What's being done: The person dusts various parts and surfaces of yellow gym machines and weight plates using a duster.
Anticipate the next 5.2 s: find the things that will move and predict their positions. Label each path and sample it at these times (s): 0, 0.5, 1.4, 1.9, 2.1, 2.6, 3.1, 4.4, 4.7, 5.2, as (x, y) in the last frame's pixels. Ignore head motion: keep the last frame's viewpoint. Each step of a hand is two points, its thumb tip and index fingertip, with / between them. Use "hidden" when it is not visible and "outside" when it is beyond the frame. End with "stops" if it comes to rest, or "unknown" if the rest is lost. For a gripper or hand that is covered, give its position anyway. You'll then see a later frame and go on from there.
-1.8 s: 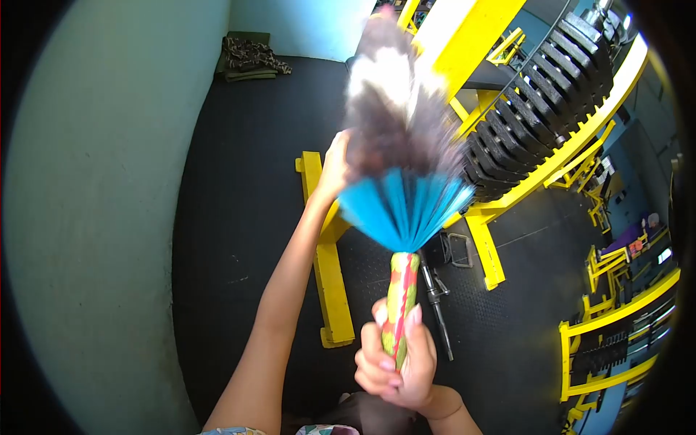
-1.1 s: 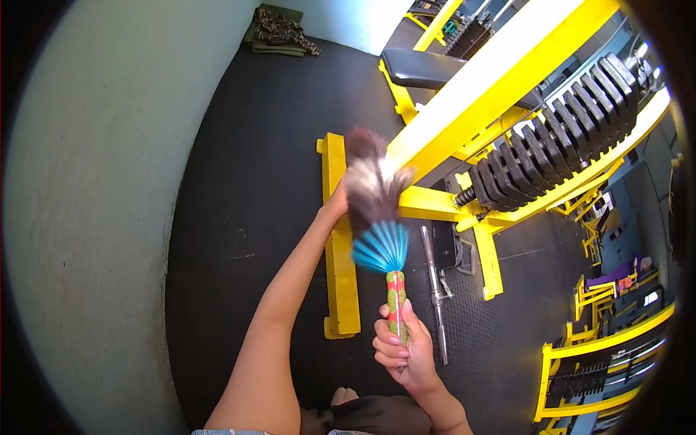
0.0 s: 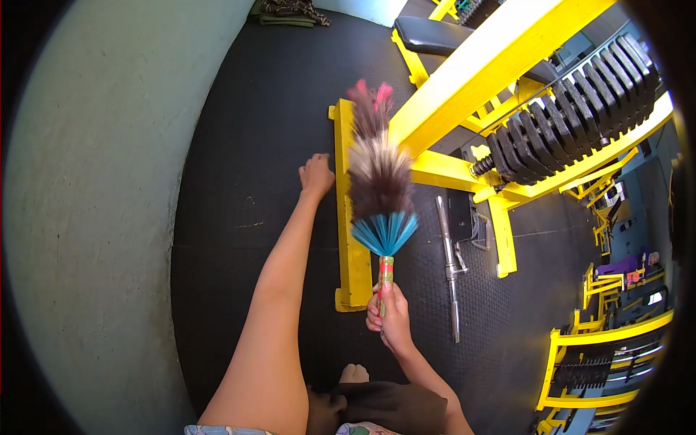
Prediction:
feather duster with blue collar: (382, 198) (393, 211) (387, 283) (418, 283) (406, 272) (326, 188) (318, 104) (343, 112) (334, 96) (338, 111)
left hand: (328, 167)/(327, 155) (352, 129)/(349, 124) (386, 163)/(375, 139) (325, 187)/(319, 183) (316, 266)/(308, 265) (351, 287)/(335, 273) stops
right hand: (386, 283)/(374, 293) (409, 296)/(404, 302) (396, 348)/(399, 350) (485, 338)/(487, 317) (508, 300)/(498, 276) (392, 148)/(390, 144) (351, 82)/(359, 74) (370, 66)/(379, 60) (366, 80)/(376, 74) (377, 76)/(389, 66)

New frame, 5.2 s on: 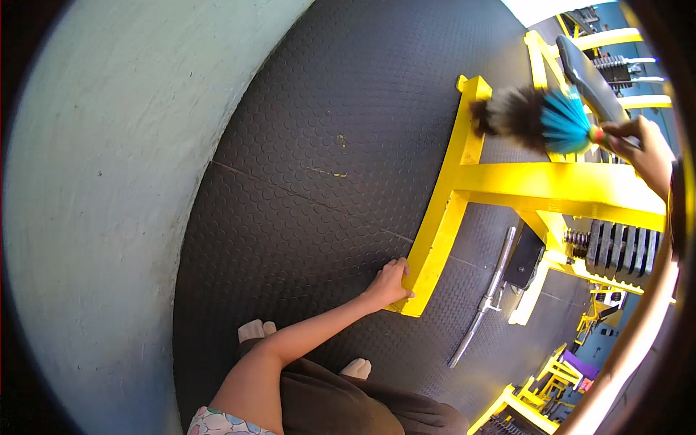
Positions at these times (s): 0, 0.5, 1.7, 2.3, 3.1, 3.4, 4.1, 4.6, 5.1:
feather duster with blue collar: (533, 119) (505, 222) (461, 285) (476, 270) (528, 161) (500, 216) (513, 312) (518, 302) (479, 305)
left hand: (410, 294)/(407, 271) (413, 293)/(405, 281) (605, 238)/(612, 206) (638, 211)/(630, 173) (638, 213)/(628, 171) (638, 212)/(628, 178) (636, 208)/(632, 172) (637, 216)/(634, 180) (637, 216)/(635, 181)
right hand: (606, 132)/(611, 127) (572, 298)/(574, 278) (426, 355)/(429, 340) (450, 327)/(449, 314) (500, 202)/(493, 195) (486, 256)/(479, 244) (479, 393)/(485, 382) (488, 374)/(498, 362) (458, 381)/(466, 370)

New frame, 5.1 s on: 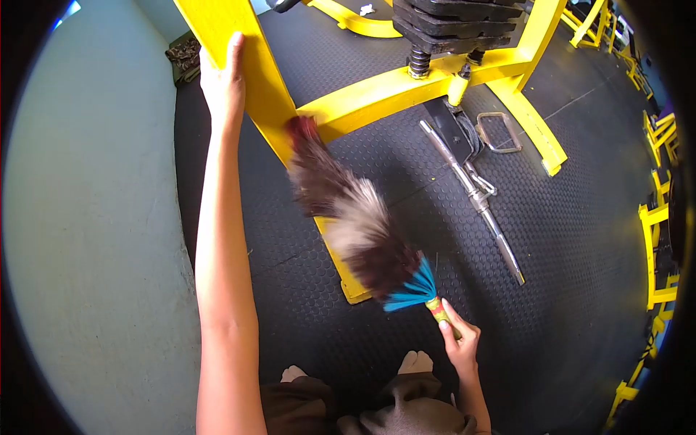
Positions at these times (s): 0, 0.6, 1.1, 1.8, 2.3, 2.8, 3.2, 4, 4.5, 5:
feather duster with blue collar: (370, 239) (394, 226) (401, 223) (559, 174) (559, 138) (560, 147) (412, 257) (414, 316) (404, 316) (516, 244)
left hand: (238, 35)/(224, 35) (238, 34)/(224, 35) (237, 34)/(226, 35) (229, 35)/(217, 40) (219, 41)/(218, 45) (219, 40)/(219, 45) (229, 33)/(221, 41) (235, 36)/(228, 31) stops
right hand: (447, 320)/(449, 301) (473, 305)/(474, 286) (478, 300)/(480, 282) (567, 262)/(572, 247) (583, 209)/(585, 198) (574, 222)/(577, 212) (481, 319)/(481, 303) (477, 374)/(479, 360) (474, 382)/(478, 367) (538, 352)/(547, 336)

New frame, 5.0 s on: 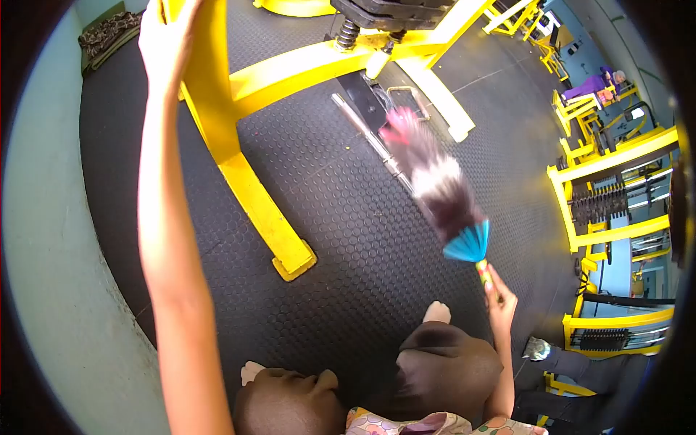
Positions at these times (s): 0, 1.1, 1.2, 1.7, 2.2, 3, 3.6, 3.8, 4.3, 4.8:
feather duster with blue collar: (444, 196) (469, 248) (465, 243) (453, 218) (461, 213) (584, 187) hidden hidden hidden hidden
left hand: outside (402, 172)/(389, 161) (406, 167)/(396, 156) (405, 163)/(402, 158) (399, 166)/(395, 158) (539, 199)/(532, 194) unknown
right hand: (488, 284)/(491, 270) (515, 291)/(513, 282) (513, 295)/(511, 286) (495, 278)/(492, 269) (498, 268)/(495, 259) (605, 237)/(592, 242) unknown

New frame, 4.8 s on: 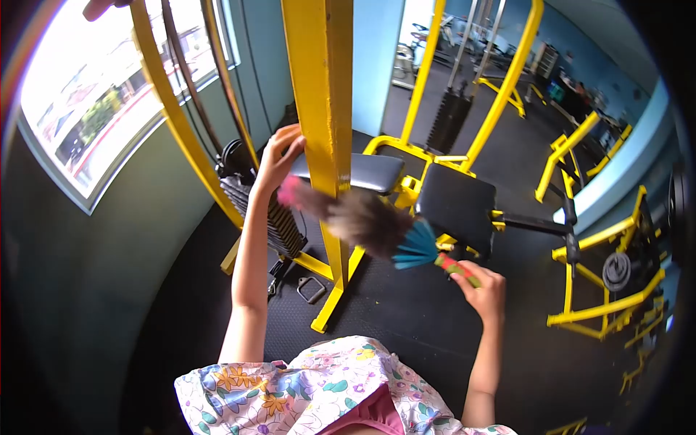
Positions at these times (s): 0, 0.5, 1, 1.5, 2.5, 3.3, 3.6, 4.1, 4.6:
feather duster with blue collar: (372, 224) (449, 197) (496, 150) (532, 86) (369, 210) (364, 271) (358, 265) (378, 271) (438, 300)
left hand: (298, 142)/(300, 132) (335, 190)/(310, 170) (345, 167)/(309, 149) (344, 167)/(305, 150) (299, 202)/(282, 180) (345, 182)/(313, 163) (344, 182)/(315, 165) (340, 176)/(324, 161) (314, 159)/(301, 145)
right hand: (454, 275)/(463, 265) (532, 224)/(536, 202) (591, 157)/(593, 126) (619, 100)/(618, 66) (450, 241)/(459, 235) (408, 283)/(416, 282) (405, 287)/(412, 287) (411, 287)/(417, 294) (456, 329)/(454, 338)

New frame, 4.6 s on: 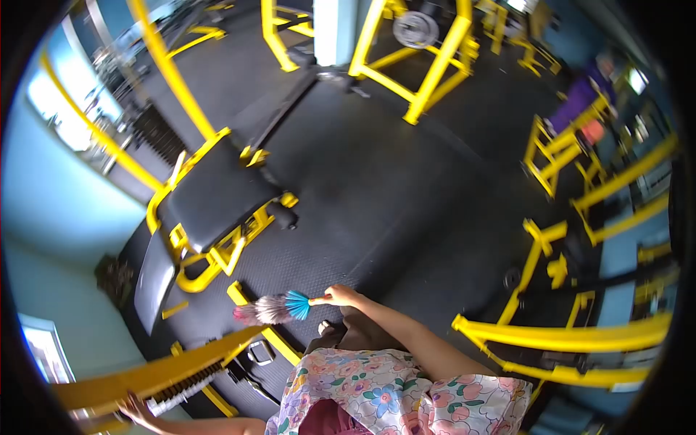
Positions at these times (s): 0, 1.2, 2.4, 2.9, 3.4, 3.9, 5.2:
feather duster with blue collar: (276, 309) (431, 153) (484, 23) (483, 29) (483, 18) (487, 13) (487, 40)
left hand: (120, 380)/(111, 380) (300, 168)/(298, 168) outside outside outside outside outside
right hand: (318, 302)/(330, 301) (462, 189)/(459, 200) (493, 45)/(490, 48) (490, 42)/(488, 44) (505, 31)/(505, 33) (507, 24)/(508, 25) (499, 49)/(501, 53)

